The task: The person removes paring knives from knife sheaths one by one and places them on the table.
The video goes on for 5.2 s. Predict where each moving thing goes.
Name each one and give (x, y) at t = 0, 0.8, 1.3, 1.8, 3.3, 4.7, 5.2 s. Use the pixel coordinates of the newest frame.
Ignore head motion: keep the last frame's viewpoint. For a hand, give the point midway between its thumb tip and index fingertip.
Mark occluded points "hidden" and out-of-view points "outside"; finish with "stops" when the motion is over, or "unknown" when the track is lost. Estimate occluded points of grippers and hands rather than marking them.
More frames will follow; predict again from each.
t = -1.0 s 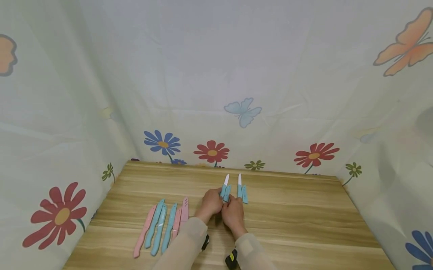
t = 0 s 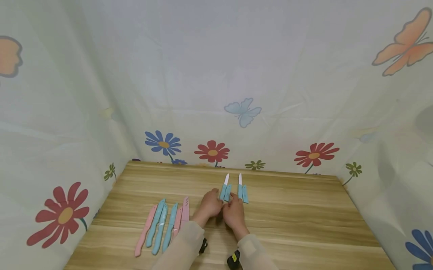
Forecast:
left hand: (223, 193) (213, 206) (204, 215) (197, 221) stops
right hand: (232, 197) (216, 212) (206, 220) (201, 225) (197, 228) (199, 227) (202, 225)

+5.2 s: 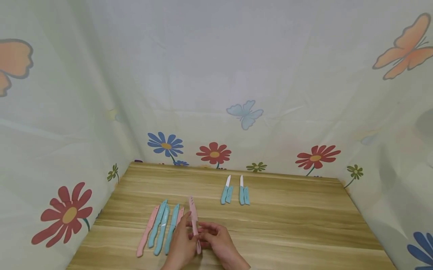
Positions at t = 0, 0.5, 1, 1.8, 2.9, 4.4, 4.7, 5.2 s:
pink knife with steel blade and hole in handle: (196, 233) (202, 228) (208, 224) (217, 222) stops
pink slotted knife sheath: (193, 209) (203, 204) (209, 201) (219, 199) stops
left hand: (198, 221) (204, 219) (209, 220) (220, 222) (222, 223) (222, 200) stops
right hand: (203, 226) (208, 223) (213, 221) (222, 219) stops

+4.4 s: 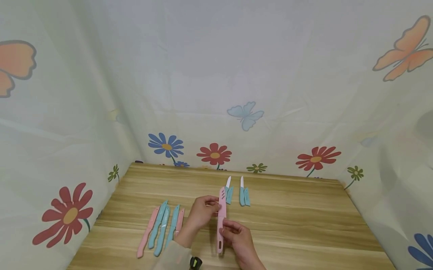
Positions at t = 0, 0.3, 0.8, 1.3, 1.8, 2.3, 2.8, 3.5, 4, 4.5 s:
pink knife with steel blade and hole in handle: (221, 224) (221, 224) (220, 224) (219, 224) (219, 224) (218, 224) (217, 224) (216, 228) (216, 230) (215, 232)
pink slotted knife sheath: (223, 202) (222, 202) (220, 201) (220, 202) (220, 202) (219, 201) (218, 199) (217, 196) stops
left hand: (223, 201) (223, 200) (222, 201) (222, 201) (222, 201) (220, 199) (219, 197) (219, 194) stops
right hand: (223, 223) (222, 223) (222, 223) (221, 224) (220, 224) (219, 226) (219, 228) (218, 234) (217, 236) (216, 238)

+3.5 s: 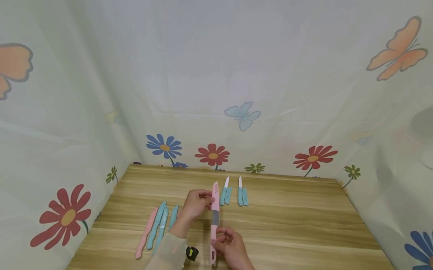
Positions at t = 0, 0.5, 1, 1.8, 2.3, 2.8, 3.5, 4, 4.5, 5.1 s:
pink knife with steel blade and hole in handle: (214, 228) (214, 230) (213, 232) (211, 235) (212, 234) (212, 232) (215, 222) (215, 208) (211, 199) (210, 194)
pink slotted knife sheath: (216, 197) (215, 196) (214, 194) (207, 188) (205, 187) (204, 189) (202, 189) (201, 191) stops
left hand: (217, 194) (217, 194) (216, 192) (210, 186) (207, 186) (206, 188) (204, 186) (204, 188) (202, 192) (202, 194)
right hand: (216, 234) (216, 236) (215, 238) (213, 242) (214, 241) (214, 240) (217, 225) (217, 211) (214, 207) (213, 201)

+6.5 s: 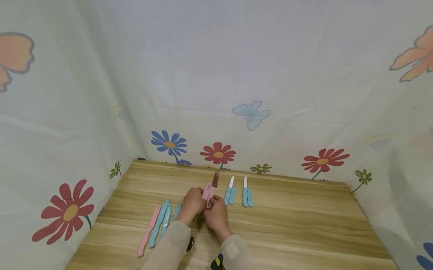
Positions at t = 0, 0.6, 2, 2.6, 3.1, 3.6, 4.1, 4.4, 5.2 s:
slim pink sheathed paring knife: hidden hidden (179, 235) (179, 235) (180, 232) (184, 231) (186, 230) (186, 229) (190, 230)
left hand: (209, 194) (208, 195) (193, 200) (184, 214) (187, 222) (192, 222) (196, 222) stops
right hand: (212, 202) (211, 200) (205, 209) (191, 223) (190, 228) (192, 226) (193, 224) (194, 224) (196, 222)

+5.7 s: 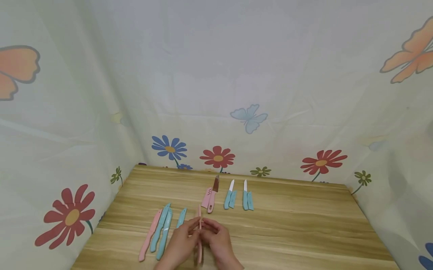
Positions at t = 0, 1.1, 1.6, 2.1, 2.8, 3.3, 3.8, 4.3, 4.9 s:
slim pink sheathed paring knife: (200, 232) (213, 229) (217, 230) (223, 229) stops
left hand: (206, 221) (216, 220) (221, 219) (227, 220) (230, 218) (229, 216) (229, 215) (229, 205) (230, 205)
right hand: (205, 223) (217, 220) (222, 220) (227, 220) (231, 220) (230, 223) (229, 227) stops

